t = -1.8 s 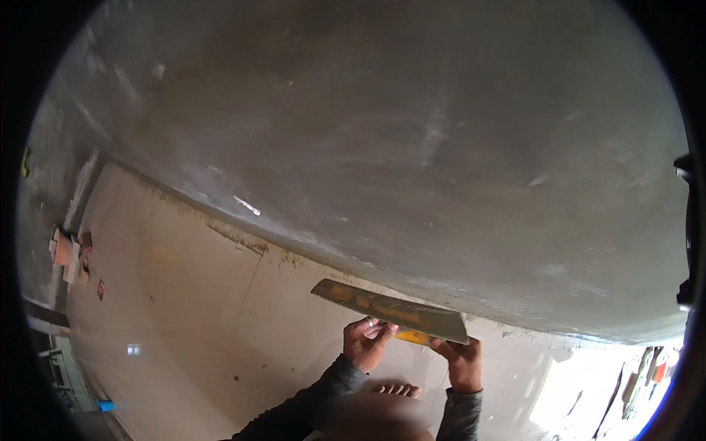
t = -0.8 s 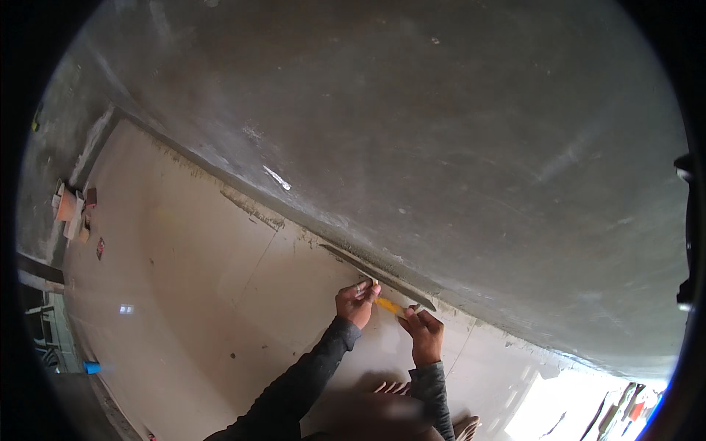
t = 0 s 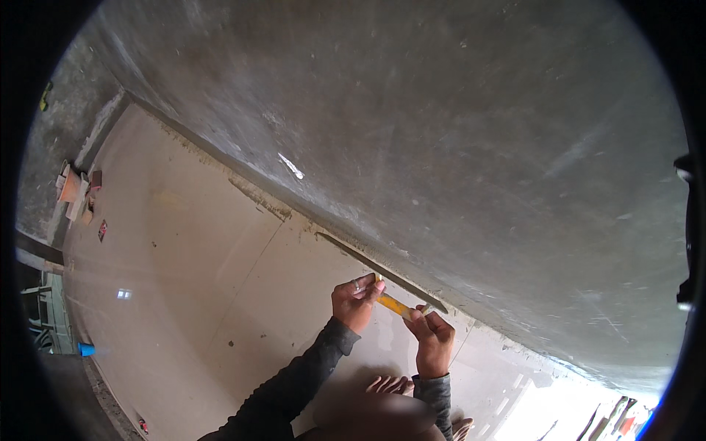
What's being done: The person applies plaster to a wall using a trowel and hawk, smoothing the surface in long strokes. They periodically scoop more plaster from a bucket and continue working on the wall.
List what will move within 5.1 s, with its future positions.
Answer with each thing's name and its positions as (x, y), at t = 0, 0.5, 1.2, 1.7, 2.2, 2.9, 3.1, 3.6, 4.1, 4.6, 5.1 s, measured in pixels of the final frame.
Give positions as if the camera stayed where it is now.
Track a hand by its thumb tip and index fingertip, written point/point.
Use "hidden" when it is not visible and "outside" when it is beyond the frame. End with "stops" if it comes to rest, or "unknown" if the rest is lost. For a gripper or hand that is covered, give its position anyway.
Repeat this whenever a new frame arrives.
large yellow plastering trowel: (384, 277) (361, 258) (356, 257) (349, 264) (338, 259) (355, 251) (347, 268) (349, 266) (357, 252) (362, 270) (391, 292)
left hand: (379, 283)/(379, 276) (357, 262)/(359, 260) (352, 262)/(353, 259) (340, 272)/(342, 267) (323, 267)/(323, 259) (346, 263)/(345, 266) (341, 274)/(339, 273) (342, 274)/(342, 268) (352, 260)/(355, 257) (353, 279)/(339, 285) (385, 310)/(380, 306)
right hand: (418, 313)/(414, 312) (389, 290)/(384, 293) (382, 290)/(378, 299) (385, 302)/(385, 311) (379, 299)/(378, 310) (386, 292)/(382, 294) (378, 303)/(377, 311) (376, 302)/(376, 312) (382, 284)/(379, 293) (394, 309)/(394, 309) (425, 334)/(425, 331)

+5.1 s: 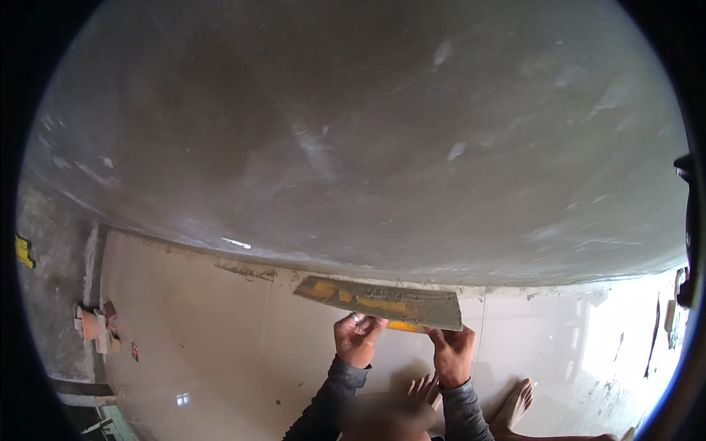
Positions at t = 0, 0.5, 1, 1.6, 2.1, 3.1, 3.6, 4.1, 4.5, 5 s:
large yellow plastering trowel: (381, 303) (406, 307) (413, 292) (428, 303) (449, 300) (474, 345) (459, 325) (365, 384) (350, 415) hidden
left hand: (383, 321)/(376, 319) (407, 328)/(402, 317) (416, 300)/(415, 306) (429, 318)/(427, 313) (451, 309)/(448, 314) (434, 374)/(446, 365) (454, 385)/(468, 374) (391, 428)/(388, 401) outside unknown
right hand: (430, 327)/(430, 323) (457, 326)/(456, 323) (453, 307)/(452, 315) (475, 325)/(474, 326) (486, 316)/(484, 325) (533, 340)/(529, 326) (518, 319)/(506, 305) (460, 358)/(438, 340) (510, 352)/(473, 341) unknown

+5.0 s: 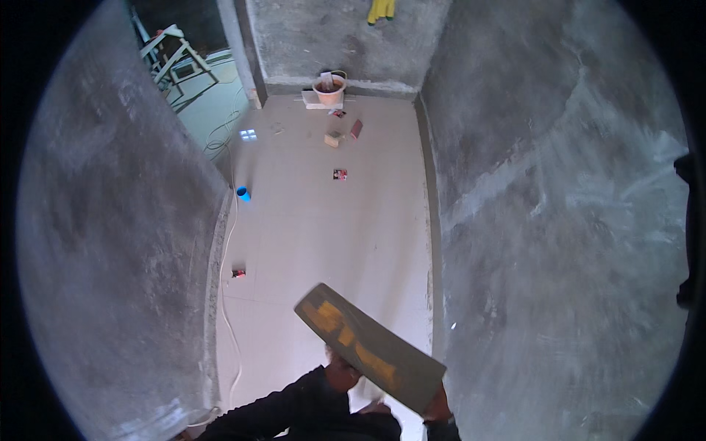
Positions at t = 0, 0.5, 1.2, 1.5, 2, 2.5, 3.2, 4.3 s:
large yellow plastering trowel: (370, 346) (336, 209) (420, 88) (432, 93) (472, 125) (473, 143) (432, 155) (346, 299)
left hand: (366, 365)/(370, 354) (326, 209)/(342, 209) (410, 84)/(421, 93) (425, 79)/(437, 92) (471, 113)/(480, 126) (467, 133)/(465, 143) (447, 161)/(432, 157) (347, 298)/(336, 304)
right hand: (407, 390)/(407, 374) (410, 394)/(411, 396) (428, 266)/(430, 272) (360, 264)/(358, 269) (403, 227)/(402, 235) (317, 201)/(317, 202) (349, 122)/(350, 123) (252, 242)/(251, 244)

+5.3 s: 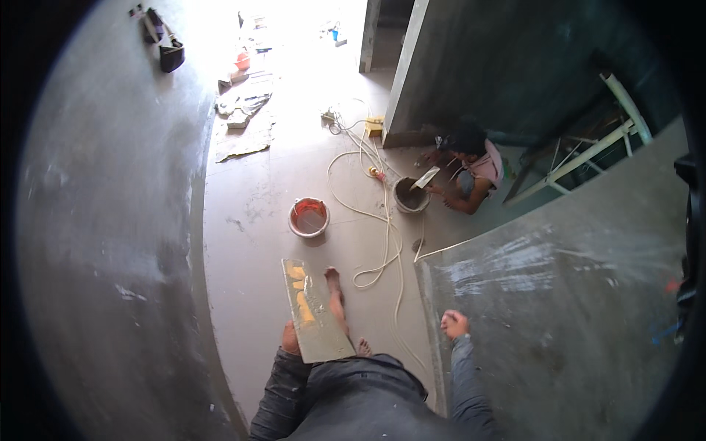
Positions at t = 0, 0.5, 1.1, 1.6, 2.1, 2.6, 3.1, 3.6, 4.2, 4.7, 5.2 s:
large yellow plastering trowel: (312, 312) (310, 183) (355, 190) (342, 207) (376, 191) (389, 203) (400, 196) (406, 217) (386, 210) (402, 200) (397, 194)
left hand: (299, 315)/(315, 311) (301, 185)/(312, 188) (349, 190)/(354, 191) (337, 207)/(341, 209) (371, 194)/(372, 196) (385, 205)/(386, 206) (397, 200)/(397, 199) (399, 222)/(402, 221) (382, 212)/(384, 212) (399, 201)/(401, 202) (389, 192)/(391, 193)
right hand: (444, 318)/(442, 316) (404, 277)/(404, 277) (398, 205)/(399, 207) (419, 205)/(424, 203) (430, 201)/(434, 202) (423, 212)/(422, 213) (421, 213)/(424, 210) (425, 202)/(429, 201) (424, 213)/(419, 217) (427, 202)/(421, 209) (425, 209)/(424, 218)

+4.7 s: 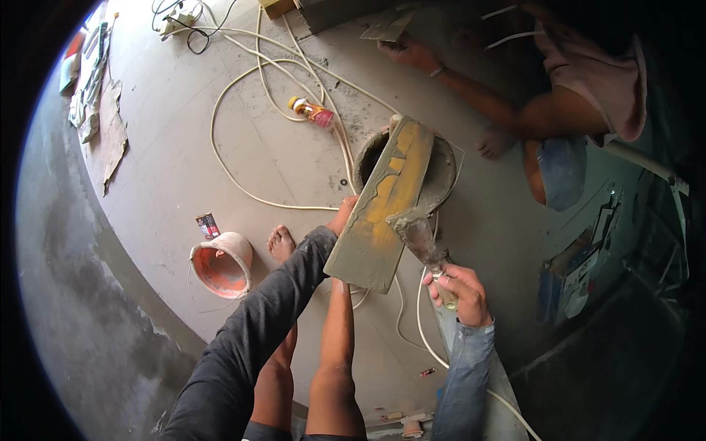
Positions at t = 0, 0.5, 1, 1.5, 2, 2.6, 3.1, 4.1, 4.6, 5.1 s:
large yellow plastering trowel: (382, 204) (365, 196) (346, 183) (332, 172) (359, 223) (380, 214) (330, 211) (258, 203) (269, 200) (279, 184)
metal putty knife: (426, 248) (425, 270) (407, 244) (386, 286) (437, 251) (391, 256) (404, 267) (427, 184) (434, 171) (452, 134)
left hand: (374, 213)/(379, 210) (342, 198)/(350, 192) (313, 181)/(333, 185) (324, 206)/(332, 192) (344, 247)/(349, 243) (366, 243)/(376, 243) (301, 223)/(320, 218) (242, 216)/(265, 212) (247, 220)/(270, 219) (258, 194)/(283, 199)
right hand: (445, 275)/(428, 284) (439, 289)/(433, 304) (413, 270)/(422, 262) (387, 326)/(402, 310) (416, 305)/(429, 289) (384, 308)/(402, 288) (402, 290)/(415, 281) (433, 197)/(439, 195) (442, 186)/(451, 184) (410, 153)/(423, 155)

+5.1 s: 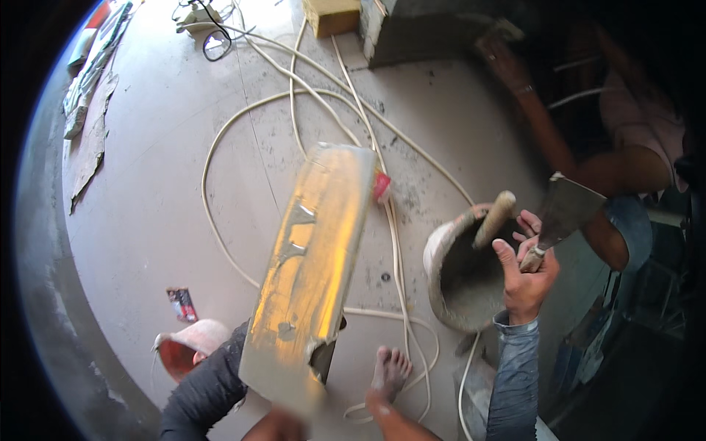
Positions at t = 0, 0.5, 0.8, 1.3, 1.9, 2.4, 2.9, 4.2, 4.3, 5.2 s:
large yellow plastering trowel: (309, 276) (294, 210) (262, 236) (332, 238) (333, 253) (326, 245) (415, 236) (427, 261) (418, 258) (401, 252)
metal putty knife: (559, 220) (525, 185) (600, 273) (548, 263) (486, 252) (466, 255) (533, 281) (465, 262) (458, 259) (477, 257)
small wooden-handled trowel: (491, 226) (489, 225) (536, 273) (551, 268) stops
left hand: (272, 288)/(313, 301) (273, 230)/(315, 247) (251, 254)/(295, 254) (300, 251)/(342, 242) (301, 256)/(342, 248) (309, 248)/(350, 240) (391, 229)/(428, 222) (403, 238)/(440, 240) (403, 237)/(439, 241) (394, 235)/(429, 226)
right hand: (504, 244)/(519, 247) (487, 207)/(504, 230) (555, 257)/(560, 272) (533, 296)/(546, 301) (470, 258)/(486, 258) (464, 256)/(477, 256) (530, 323)/(532, 317) (479, 268)/(478, 263) (469, 263)/(468, 261) (498, 285)/(490, 274)

